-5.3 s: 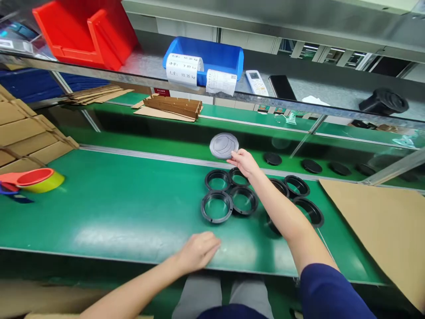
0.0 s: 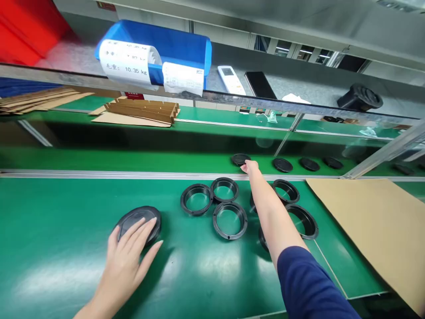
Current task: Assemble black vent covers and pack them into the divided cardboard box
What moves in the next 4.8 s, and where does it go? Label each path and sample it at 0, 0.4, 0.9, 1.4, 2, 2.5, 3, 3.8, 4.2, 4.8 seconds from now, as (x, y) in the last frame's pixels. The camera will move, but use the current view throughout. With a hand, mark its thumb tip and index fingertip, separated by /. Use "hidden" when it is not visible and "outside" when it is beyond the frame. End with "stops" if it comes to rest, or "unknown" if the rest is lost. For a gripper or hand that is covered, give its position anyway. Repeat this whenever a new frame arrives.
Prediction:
black round louvered vent cover: (138, 226) (138, 235) stops
black round louvered vent cover: (240, 159) (197, 207) (218, 292) (230, 287) (225, 279) (230, 221) (221, 245) (149, 244) (140, 235) (140, 235)
black round louvered vent cover: (282, 165) (282, 165) (282, 165) (282, 165) (282, 165) (282, 165) (282, 165) (275, 166) (268, 162) (193, 255)
black plastic flanged ring: (230, 221) (230, 221) (230, 221) (230, 221) (230, 221) (226, 240) (220, 264) (155, 260) (150, 258) (143, 255)
left hand: (157, 249)/(158, 224) (176, 217)/(194, 205) (195, 257)/(218, 245) (209, 256)/(230, 249) (208, 249)/(230, 250) (188, 240)/(200, 241) (183, 248)/(188, 249) (156, 273)/(168, 252) (176, 257)/(188, 239) (157, 241)/(197, 226)
right hand: (243, 150)/(243, 152) (212, 215)/(213, 223) (238, 286)/(224, 267) (255, 269)/(232, 260) outside/(216, 260) (219, 238)/(231, 206) (210, 248)/(214, 218) (274, 160)/(274, 164) (269, 156)/(269, 158) (221, 251)/(222, 253)

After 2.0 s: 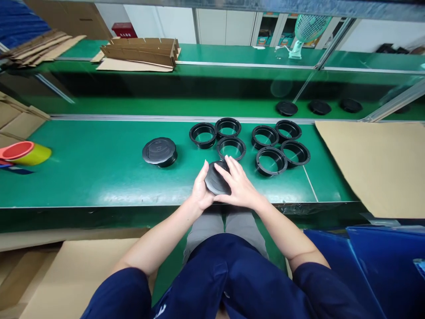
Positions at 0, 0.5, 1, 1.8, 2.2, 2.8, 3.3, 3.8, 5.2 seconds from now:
black round louvered vent cover: (220, 178) (228, 151) (219, 164) (165, 160) (158, 154) stops
black round louvered vent cover: (287, 108) (287, 108) (287, 108) (278, 104) (272, 102) (194, 151) (210, 176) (209, 173) (197, 160)
black plastic flanged ring: (231, 148) (225, 161) (219, 174) (172, 171) (169, 169) (164, 167) stops
left hand: (207, 161)/(225, 164) (193, 158)/(203, 160) (190, 162)/(195, 165) (174, 174)/(178, 159) (186, 166)/(190, 149) (166, 143)/(196, 140) (189, 165)/(209, 163) (188, 163)/(212, 161) (181, 156)/(197, 151)
right hand: (212, 200)/(214, 168) (218, 160)/(229, 138) (209, 161)/(213, 145) (278, 97)/(278, 102) (275, 95)/(274, 97) (213, 152)/(216, 160) (220, 169)/(211, 167) (228, 168)/(214, 160) (201, 172)/(195, 156)

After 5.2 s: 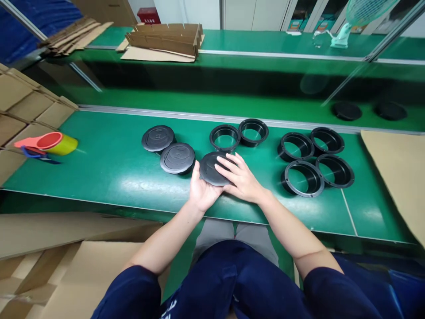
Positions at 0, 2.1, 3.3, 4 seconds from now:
black round louvered vent cover: (217, 168) (204, 146) stops
black round louvered vent cover: (347, 111) (318, 101) (230, 177) (232, 171)
left hand: (200, 162)/(218, 157) (223, 166)/(232, 159) (217, 172)/(241, 171) (222, 158)/(242, 159)
right hand: (222, 185)/(215, 165) (330, 77)/(328, 79) (252, 185)/(236, 181) (230, 201)/(232, 165)

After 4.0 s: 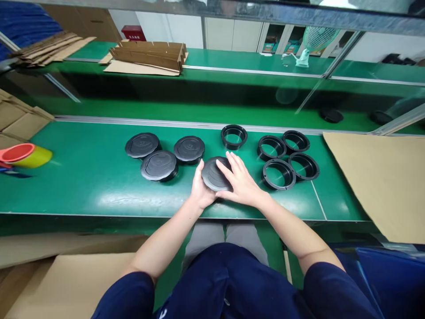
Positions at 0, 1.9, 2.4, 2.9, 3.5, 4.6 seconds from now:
black round louvered vent cover: (159, 165) (168, 175) outside outside outside outside
black round louvered vent cover: (218, 175) hidden (183, 212) (152, 216) (157, 213) outside
black plastic flanged ring: (162, 178) hidden (77, 296) hidden hidden hidden
black plastic flanged ring: (234, 136) hidden (191, 202) (162, 211) (163, 209) hidden
left hand: (205, 160)/(223, 160) (185, 187)/(172, 165) outside outside outside outside

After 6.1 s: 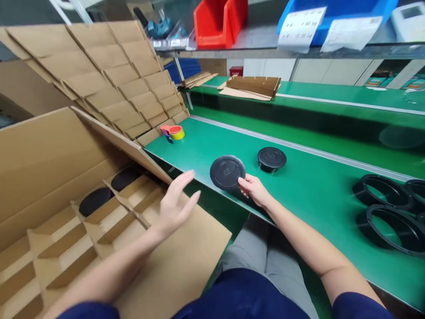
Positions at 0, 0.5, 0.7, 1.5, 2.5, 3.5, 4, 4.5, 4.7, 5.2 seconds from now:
black round louvered vent cover: (272, 157) (272, 157) (272, 157) (272, 157) (272, 157) (272, 157) (272, 157) (247, 174) (227, 195) (243, 201)
black round louvered vent cover: (227, 172) (237, 183) (244, 182) (245, 191) (248, 200) (51, 233) (59, 231) stops
black plastic flanged ring: (270, 167) (270, 167) (270, 167) (270, 167) (270, 167) (270, 167) (270, 167) (260, 183) (256, 191) (242, 215)
left hand: (197, 194)/(196, 174) (247, 180)/(236, 167) (251, 178)/(242, 166) (256, 181)/(248, 172) (254, 225)/(261, 192) (73, 215)/(62, 217) unknown
right hand: (237, 177)/(241, 185) (249, 196)/(254, 203) (256, 192)/(262, 199) (257, 196)/(262, 202) (255, 200)/(257, 206) unknown

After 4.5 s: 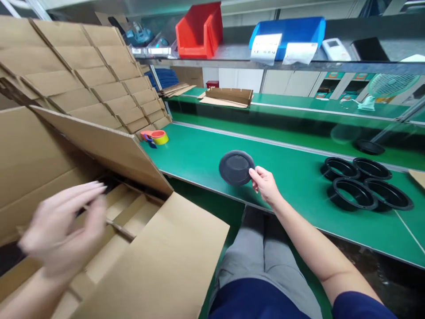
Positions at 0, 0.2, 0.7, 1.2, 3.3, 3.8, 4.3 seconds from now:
black round louvered vent cover: (236, 167) (220, 188) (236, 192) (244, 194) outside hidden hidden
black plastic flanged ring: (248, 175) (245, 182) (236, 206) (244, 211) hidden hidden hidden
left hand: (116, 200)/(105, 184) (223, 204)/(213, 166) (250, 190)/(244, 171) (269, 198)/(261, 177) outside unknown
right hand: (248, 168)/(255, 179) (238, 192)/(248, 204) (257, 196)/(264, 207) (274, 202)/(277, 213) unknown

